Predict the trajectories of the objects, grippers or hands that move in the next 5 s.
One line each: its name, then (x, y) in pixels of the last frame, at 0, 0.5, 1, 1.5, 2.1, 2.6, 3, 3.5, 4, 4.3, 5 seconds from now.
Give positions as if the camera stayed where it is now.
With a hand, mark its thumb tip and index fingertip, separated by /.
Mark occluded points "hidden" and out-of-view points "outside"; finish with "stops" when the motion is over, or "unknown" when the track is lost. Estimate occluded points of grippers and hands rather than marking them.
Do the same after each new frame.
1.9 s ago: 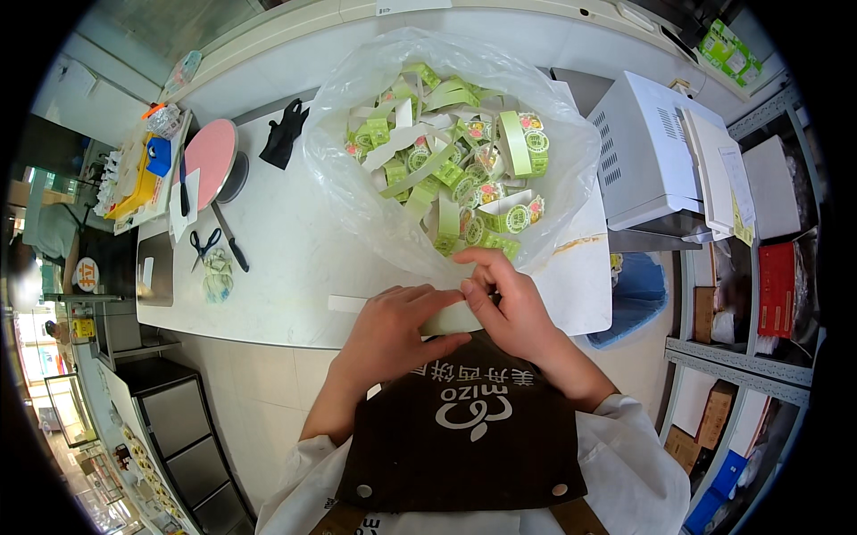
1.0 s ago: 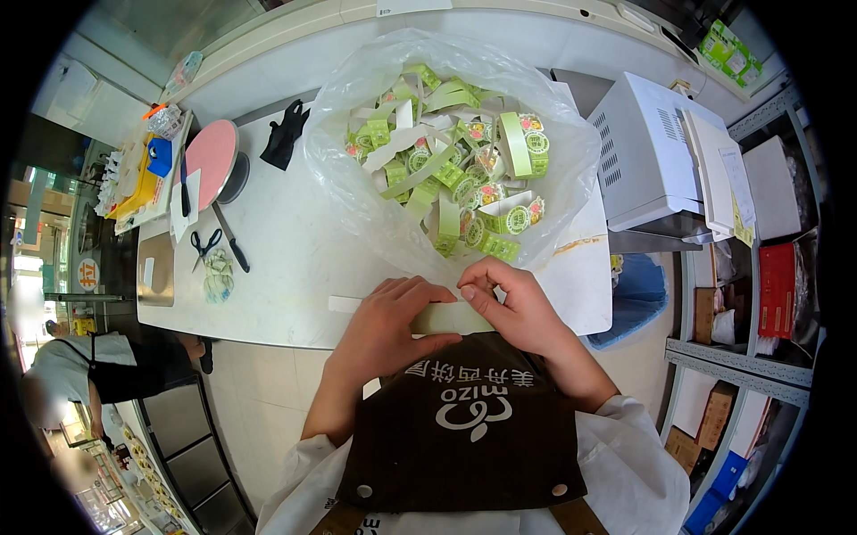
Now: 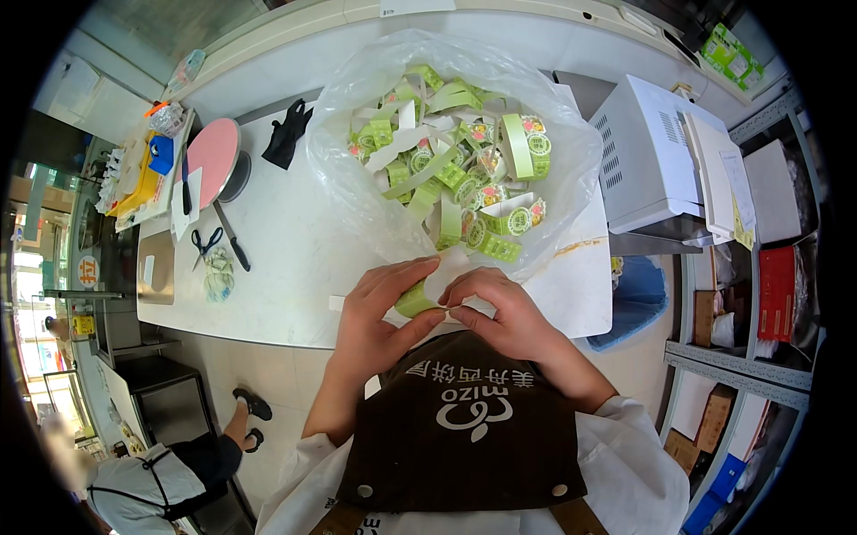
green and white paper band: (420, 294) (426, 278) (426, 264) (433, 265) (434, 260) (413, 270) (421, 298) (419, 265) (444, 254) (426, 270) (446, 271)
left hand: (440, 314)/(432, 262) (431, 309)/(414, 245) (423, 303)/(402, 238) (435, 304)/(435, 249) (433, 309)/(449, 285) (427, 301)/(404, 242) (429, 307)/(430, 276) (419, 296)/(427, 277) (441, 315)/(447, 277) (438, 310)/(429, 256) (417, 300)/(407, 251)
right hand: (456, 313)/(453, 304) (458, 308)/(455, 299) (457, 310)/(449, 298) (452, 316)/(453, 301) (457, 304)/(459, 293) (453, 311)/(451, 302) (454, 309)/(452, 299) (448, 318)/(445, 305) (454, 315)/(453, 297) (451, 320)/(449, 311) (465, 304)/(465, 290)

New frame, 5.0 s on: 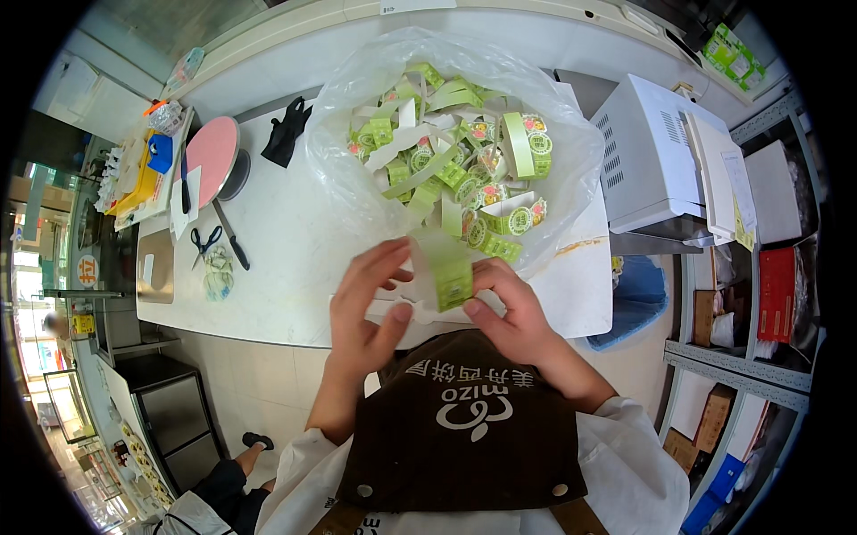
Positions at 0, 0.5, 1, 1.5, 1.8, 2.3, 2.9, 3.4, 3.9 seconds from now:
green and white paper band: (446, 272) (481, 284) (399, 135) (416, 136) stops
green and white paper band: hidden hidden (429, 311) (420, 312) (409, 309) (410, 308) (409, 306) (405, 296) (384, 303)
left hand: (417, 301)/(407, 252) (429, 310)/(441, 300) (426, 205)/(444, 194) (396, 319)/(386, 313) (412, 336)/(401, 337) (437, 343)/(428, 345) (417, 314)/(426, 318) (343, 275)/(366, 262) (299, 250)/(312, 251)
right hand: (465, 305)/(466, 291) (546, 259)/(522, 268) (506, 258)/(494, 254) (469, 321)/(472, 303) (467, 326)/(465, 302) (471, 323)/(470, 304) (462, 313)/(462, 302) (452, 312)/(447, 303) (453, 314)/(448, 305)

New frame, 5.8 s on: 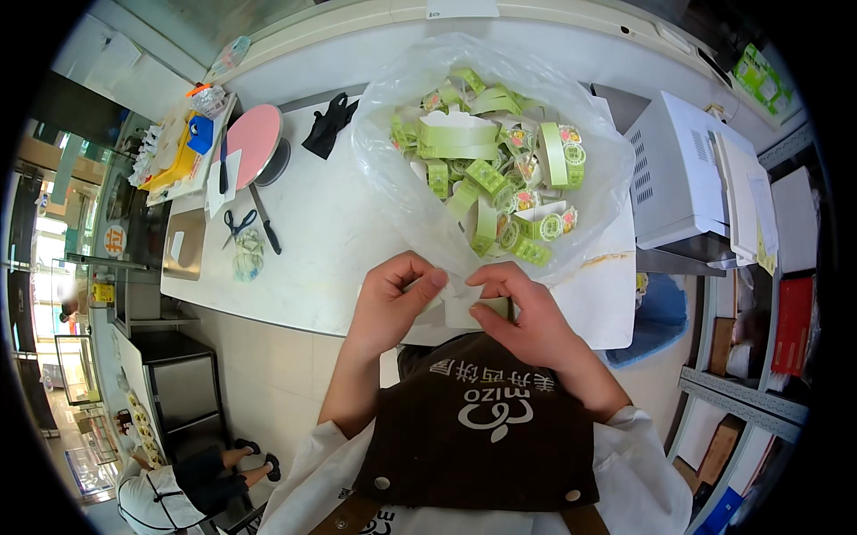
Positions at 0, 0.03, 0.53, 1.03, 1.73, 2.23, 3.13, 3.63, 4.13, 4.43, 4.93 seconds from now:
green and white paper band: (462, 306) (462, 306) (462, 311) (464, 313) (464, 315) (468, 316) (477, 314) (473, 304) (480, 308) (469, 288) (450, 291)
left hand: (441, 275)/(436, 283) (445, 278)/(439, 284) (458, 285)/(447, 292) (456, 287)/(448, 294) (459, 284)/(448, 290) (457, 283)/(455, 291) (462, 296)/(464, 288) (483, 326)/(481, 286) (477, 324)/(486, 291) (472, 312)/(479, 252) (463, 301)/(472, 259)
right hand: (477, 310)/(475, 282) (475, 311)/(473, 282) (473, 320)/(469, 292) (473, 323)/(469, 296) (477, 322)/(471, 299) (476, 320)/(471, 295) (483, 310)/(486, 287) (493, 294)/(500, 280) (496, 291)/(497, 279) (489, 309)/(487, 298) (481, 320)/(480, 304)

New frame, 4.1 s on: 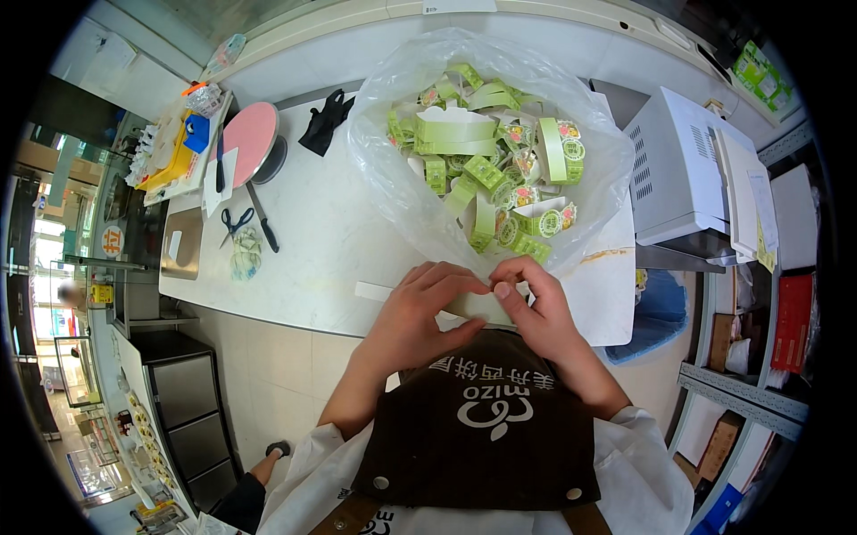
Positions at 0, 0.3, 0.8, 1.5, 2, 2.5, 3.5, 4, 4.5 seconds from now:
green and white paper band: (478, 306) (467, 287) (448, 290) (473, 282) (468, 290) (468, 261) (454, 278) (450, 286) (453, 288)
left hand: (475, 323)/(484, 289) (470, 310)/(476, 250) (461, 299)/(470, 257) (479, 309)/(482, 254) (470, 307)/(477, 273) (463, 327)/(478, 290) (470, 317)/(478, 272) (464, 300)/(463, 247) (444, 279)/(451, 255)
right hand: (494, 289)/(495, 277) (487, 307)/(485, 295) (479, 318)/(479, 302) (470, 307)/(458, 287) (478, 307)/(484, 303) (483, 290)/(470, 279) (467, 314)/(463, 288) (468, 312)/(466, 303) (469, 305)/(467, 291)

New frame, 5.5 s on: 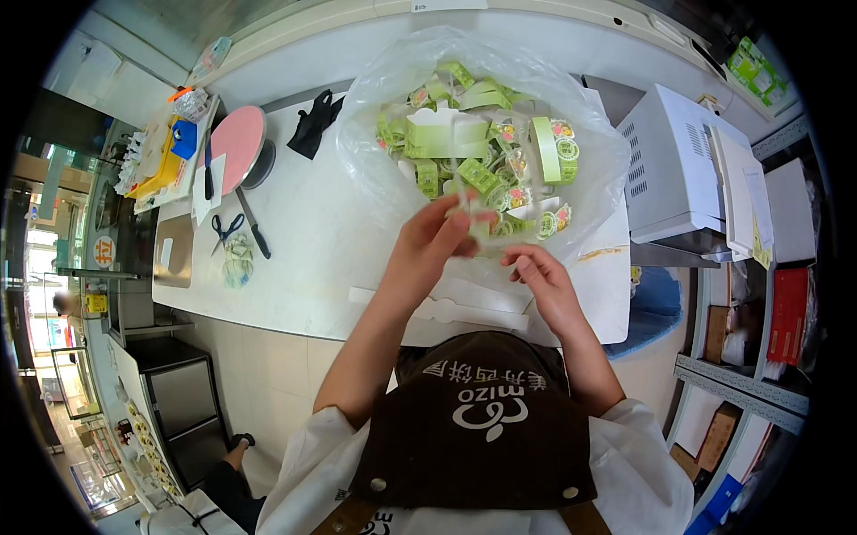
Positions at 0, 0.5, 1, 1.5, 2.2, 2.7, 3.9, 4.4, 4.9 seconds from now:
green and white paper band: (490, 214) (538, 138) stops
green and white paper band: (442, 310) (442, 310) (428, 307) (427, 309) (417, 313) (415, 310) (395, 282) (389, 313) (393, 345)
left hand: (462, 215)/(470, 201) (468, 292)/(468, 276) (440, 330)/(431, 315) (446, 340)/(439, 326) (457, 343)/(447, 329) (458, 341)/(448, 329) (351, 255)/(361, 245) (279, 277)/(301, 245) (283, 282)/(329, 275)
right hand: (517, 261)/(503, 254) (487, 318)/(488, 309) (492, 327)/(495, 303) (499, 323)/(498, 304) (499, 323)/(495, 305) (499, 315)/(488, 298) (486, 309)/(483, 302) (499, 293)/(492, 288) (520, 291)/(499, 306)

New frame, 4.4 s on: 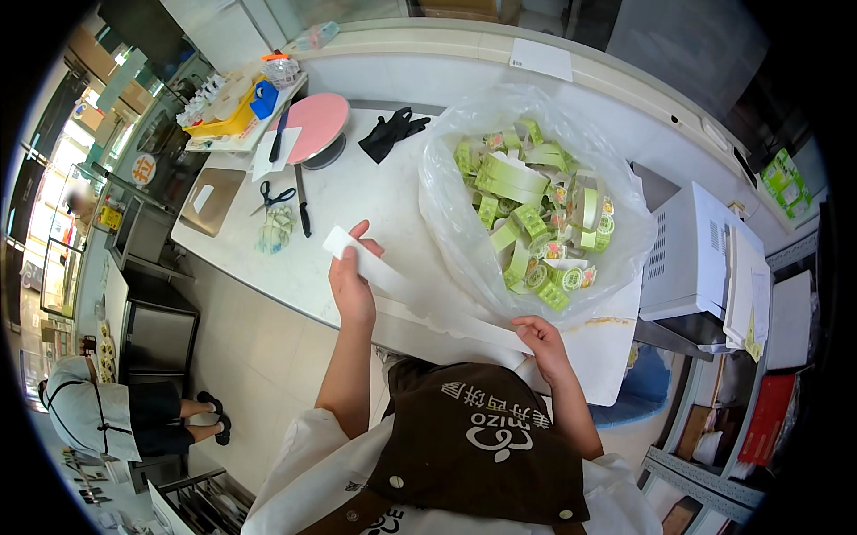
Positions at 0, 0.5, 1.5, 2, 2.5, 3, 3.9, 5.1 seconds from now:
green and white paper band: (431, 308) (444, 325) (491, 326) (498, 324) (494, 331) stops
left hand: (340, 245)/(365, 227) (355, 244)/(392, 256) (468, 293)/(456, 312) (479, 309)/(469, 323) (478, 316)/(459, 321) (478, 312)/(461, 322) (483, 319)/(475, 327) (483, 354)/(502, 316)
right hand: (518, 329)/(513, 323) (543, 324)/(520, 334) (502, 336)/(510, 309) (498, 347)/(503, 317) (497, 350)/(496, 323) (504, 335)/(502, 316) stops

